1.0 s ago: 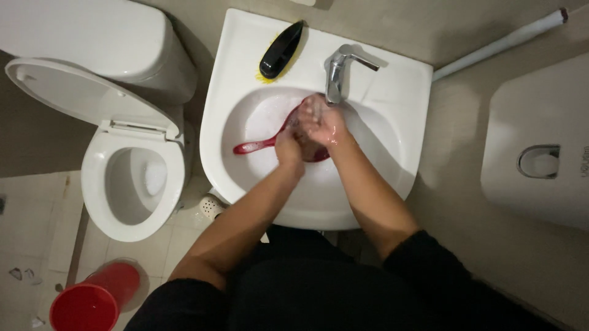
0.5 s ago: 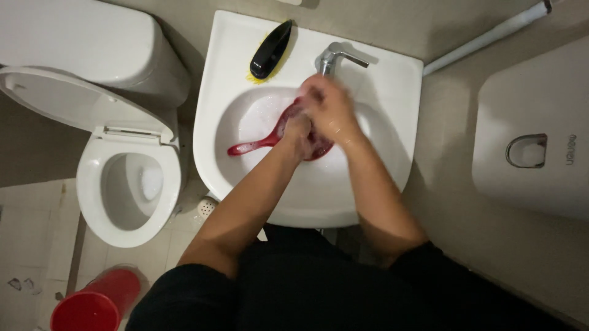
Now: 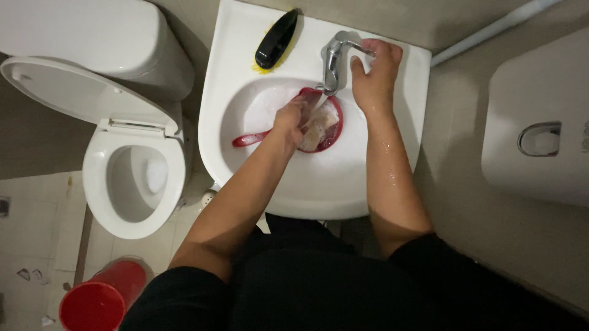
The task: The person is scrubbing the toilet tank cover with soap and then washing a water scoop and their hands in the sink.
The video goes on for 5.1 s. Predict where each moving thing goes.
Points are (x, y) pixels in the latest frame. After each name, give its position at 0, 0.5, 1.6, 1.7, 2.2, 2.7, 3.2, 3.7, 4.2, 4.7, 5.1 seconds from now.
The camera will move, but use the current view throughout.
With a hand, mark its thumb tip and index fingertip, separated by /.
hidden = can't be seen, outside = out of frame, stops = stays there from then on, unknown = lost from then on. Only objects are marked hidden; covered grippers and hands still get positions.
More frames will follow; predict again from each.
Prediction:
beige sponge cloth: (318, 129) (326, 118) (315, 108) (314, 112) (307, 131) (312, 129) (317, 126) (311, 129) (310, 123) (319, 123) (339, 110)
chrome faucet lever: (360, 47) (360, 52) (360, 52) (360, 52) (360, 52) (360, 52) (361, 50) (352, 55) (345, 47) stops
left hand: (304, 104)/(306, 96) (304, 105)/(314, 103) (296, 120)/(310, 114) (297, 119)/(308, 114) (290, 116)/(306, 110) (306, 109)/(318, 111) (308, 104)/(319, 111) (299, 106)/(314, 108) (302, 112)/(318, 114) (309, 121)/(319, 122) (305, 131)/(310, 131)
right hand: (356, 59)/(366, 43) (298, 134)/(313, 97) (306, 101)/(308, 112) (310, 108)/(314, 116) (307, 116)/(299, 116) (306, 109)/(306, 119) (369, 70)/(375, 58) (355, 79)/(358, 59) (317, 122)/(332, 111) (311, 123)/(318, 105) (332, 100)/(335, 99)

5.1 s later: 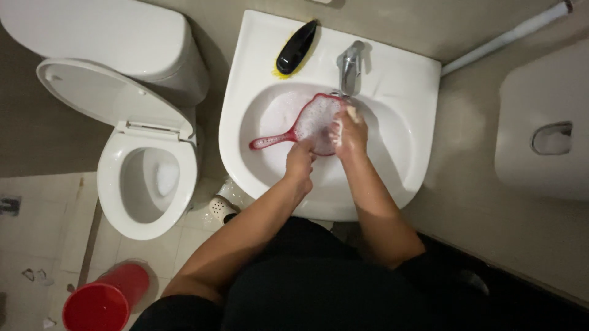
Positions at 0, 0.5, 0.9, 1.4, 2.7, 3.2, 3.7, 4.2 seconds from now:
beige sponge cloth: (347, 120) (329, 120) (331, 118) (333, 116) (380, 57) (381, 63) stops
left hand: (312, 139)/(317, 139) (310, 150)/(311, 151) (307, 151)/(309, 153) (307, 147)/(307, 148) (304, 144)/(303, 142) (305, 145)/(293, 128) (299, 159)/(295, 153) (311, 160)/(300, 157)
right hand: (340, 110)/(343, 110) (330, 109)/(325, 116) (318, 111)/(316, 117) (325, 101)/(322, 109) (379, 63)/(401, 37) (371, 89)/(384, 73) (330, 125)/(327, 121) (329, 117)/(332, 109)

